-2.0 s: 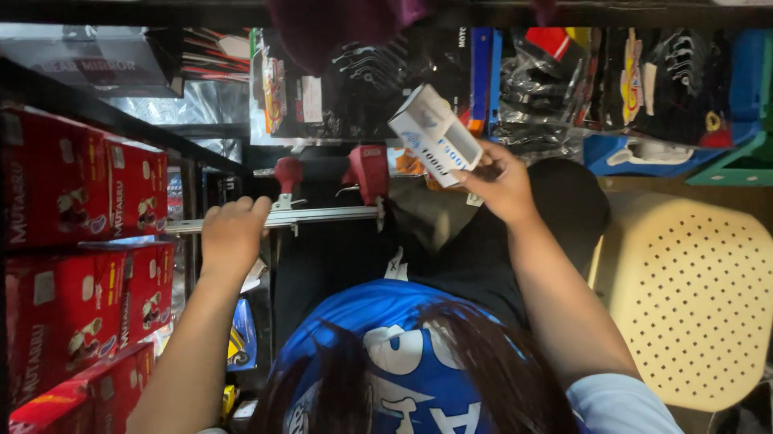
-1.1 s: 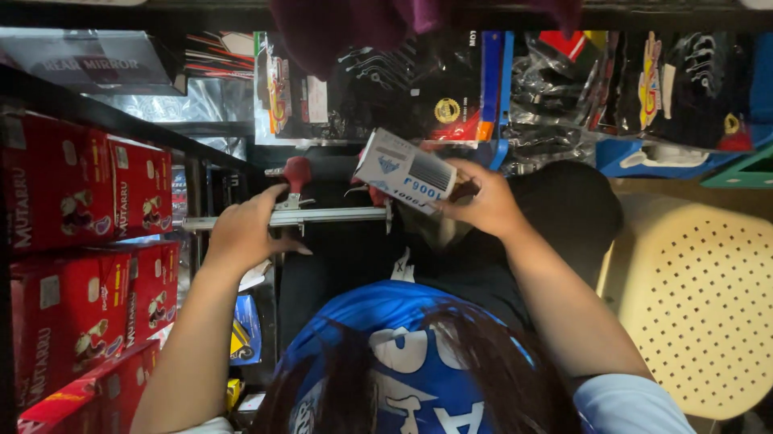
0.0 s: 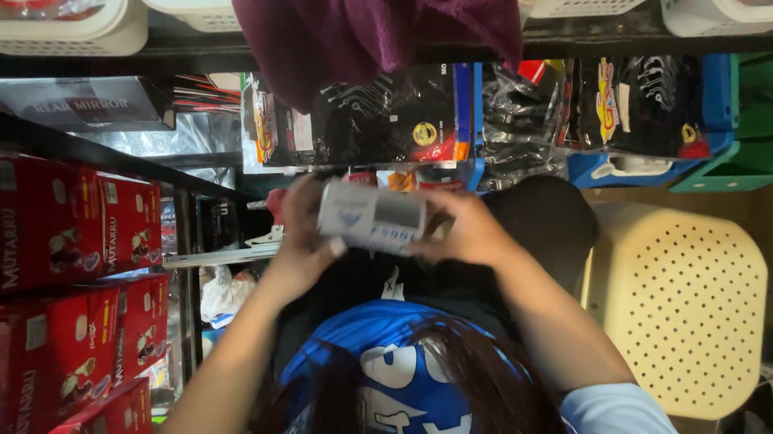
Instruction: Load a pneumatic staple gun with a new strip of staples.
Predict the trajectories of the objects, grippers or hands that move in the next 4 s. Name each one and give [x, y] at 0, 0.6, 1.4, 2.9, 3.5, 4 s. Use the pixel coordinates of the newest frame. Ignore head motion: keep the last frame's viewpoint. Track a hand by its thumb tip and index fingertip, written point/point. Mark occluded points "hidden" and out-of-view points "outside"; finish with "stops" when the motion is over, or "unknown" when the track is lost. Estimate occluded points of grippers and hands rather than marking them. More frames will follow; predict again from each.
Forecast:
white 1006J staple box: [372, 218] [355, 236] [346, 243] [339, 251] [355, 258] [361, 267]
left hand: [348, 250]/[310, 181] [321, 224]/[325, 191] [306, 229]/[310, 196] [297, 227]/[320, 206] [318, 235]/[346, 225] [329, 240]/[356, 242]
right hand: [417, 249]/[407, 198] [404, 258]/[401, 200] [409, 264]/[405, 203] [410, 273]/[392, 261] [420, 276]/[408, 259] [415, 286]/[407, 267]

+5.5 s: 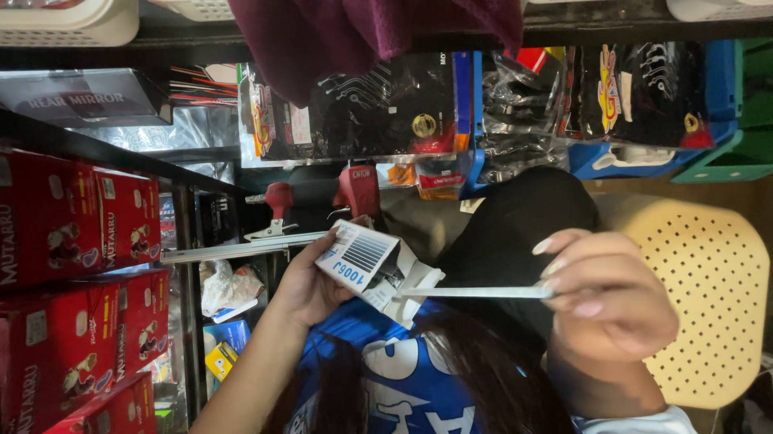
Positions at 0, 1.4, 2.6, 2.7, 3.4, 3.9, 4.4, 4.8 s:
red and black pneumatic staple gun: [307, 227] [307, 227] [312, 257] [315, 269] [333, 262] [330, 260] [327, 263] [310, 266]
white 1006J staple box: [361, 260] [375, 89] [361, 96] stops
long strip of staples: [473, 292] [469, 188] [472, 221] [460, 238] [363, 267] [465, 260] [457, 264] [449, 268]
left hand: [328, 232]/[359, 230] [330, 87]/[288, 49] [303, 292]/[299, 245] [307, 305]/[304, 254] [306, 318]/[310, 270] [314, 312]/[313, 268] [319, 305]/[321, 261] [315, 303]/[317, 262]
right hand: [540, 299]/[572, 300] [484, 178]/[485, 168] [500, 201]/[501, 183] [499, 206]/[498, 190] [431, 261]/[423, 261] [495, 210]/[494, 195] [397, 272]/[391, 251] [409, 251]/[405, 230]

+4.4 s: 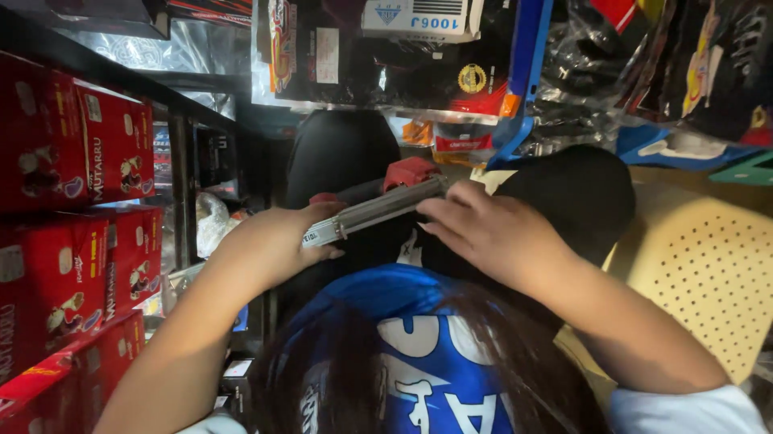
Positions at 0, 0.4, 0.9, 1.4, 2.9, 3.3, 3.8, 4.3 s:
red and black pneumatic staple gun: [377, 209] [377, 203] [379, 202] [371, 202] [376, 182] [362, 166] [343, 201] [345, 206]
long strip of staples: [514, 227] [515, 230] [517, 236] [493, 64] [508, 37] stops
left hand: [337, 255]/[342, 209] [333, 253]/[338, 210] [332, 249]/[335, 208] [332, 249]/[332, 200] [311, 232]/[347, 214] [311, 235]/[339, 208] [312, 267]/[316, 222] [307, 264]/[317, 220]
right hand: [432, 229]/[429, 206] [454, 208]/[452, 185] [491, 142]/[513, 109] outside [466, 170]/[426, 168] [441, 178]/[412, 181] [493, 153]/[453, 168] [478, 158]/[444, 170]

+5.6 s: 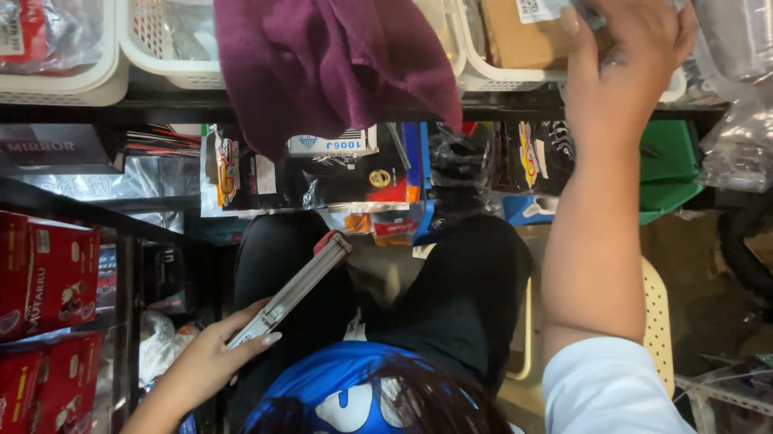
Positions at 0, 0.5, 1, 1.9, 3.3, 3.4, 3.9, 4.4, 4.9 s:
red and black pneumatic staple gun: [297, 287] [303, 282] [299, 283] [298, 288] [303, 288] [307, 287] [327, 284] [325, 287] [287, 291]
long strip of staples: [400, 147] [400, 147] [413, 140] [309, 286] hidden hidden hidden hidden hidden
left hand: [276, 337]/[272, 302] [275, 335]/[277, 298] [273, 336]/[274, 297] [278, 339]/[272, 299] [279, 342]/[274, 303] [282, 340]/[275, 300] [297, 318]/[298, 284] [287, 311]/[298, 276] [246, 332]/[250, 299]
right hand: [573, 22]/outside [427, 165]/[431, 152] [435, 157]/[441, 150] [344, 260]/[339, 249] [369, 236]/[360, 224] [370, 232]/[355, 226] [358, 234]/[338, 242] [380, 236]/[333, 245] [360, 239]/[338, 248]

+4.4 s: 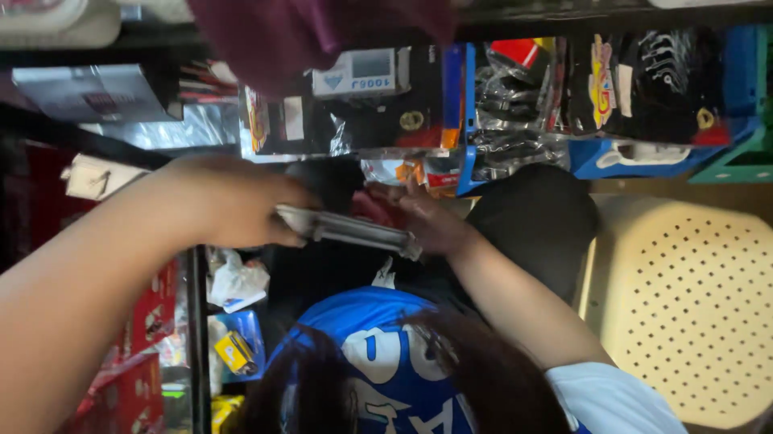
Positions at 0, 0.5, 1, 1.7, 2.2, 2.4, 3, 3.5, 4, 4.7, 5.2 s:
red and black pneumatic staple gun: [345, 228] [318, 231] [327, 252] [326, 243] [330, 243] [331, 243] [329, 244] [330, 241] [327, 228] [308, 217] [294, 235]
left hand: [294, 249]/[313, 215] [271, 265]/[280, 235] [282, 284]/[296, 250] [267, 281]/[247, 241] [279, 291]/[259, 220] [280, 289]/[259, 220] [114, 240]/[153, 210] [98, 255]/[139, 195] [150, 248]/[193, 219] [184, 233]/[196, 238] [187, 242]/[199, 255]
right hand: [413, 177]/[364, 186] [397, 181]/[376, 190] [417, 225]/[391, 184] [382, 248]/[368, 202] [382, 249]/[371, 202] [382, 249]/[371, 201] [382, 249]/[371, 203] [383, 246]/[373, 202] [382, 243]/[375, 202] [362, 238]/[370, 168] [309, 238]/[304, 204]

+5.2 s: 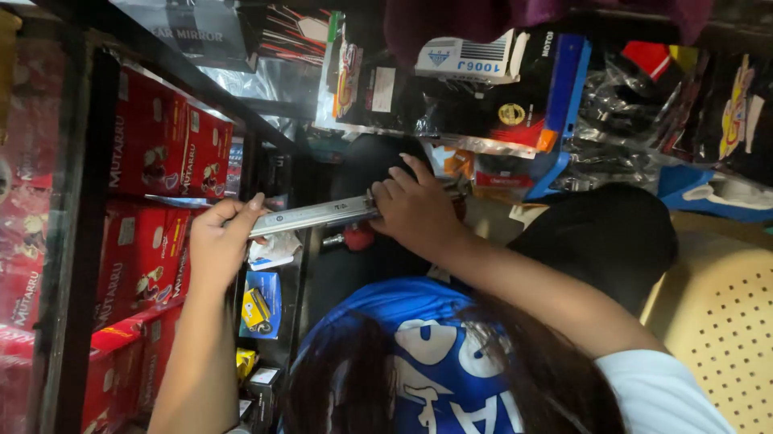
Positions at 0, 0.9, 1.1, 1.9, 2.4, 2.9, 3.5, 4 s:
red and black pneumatic staple gun: [360, 215] [369, 222] [369, 225] [390, 214] [332, 241] [330, 227] [330, 234] [335, 224]
left hand: [257, 202]/[264, 217] [262, 212]/[264, 227] [256, 215]/[261, 232] [259, 100]/[257, 113] [188, 66]/[231, 68] [214, 61]/[249, 75] [233, 73]/[239, 76] [251, 83]/[250, 85]
right hand: [374, 221]/[377, 186] [386, 234]/[388, 200] [384, 245]/[384, 196] [395, 205]/[389, 221] [343, 223]/[322, 230] [342, 235]/[325, 227] [343, 231]/[328, 245] [346, 228]/[330, 239]

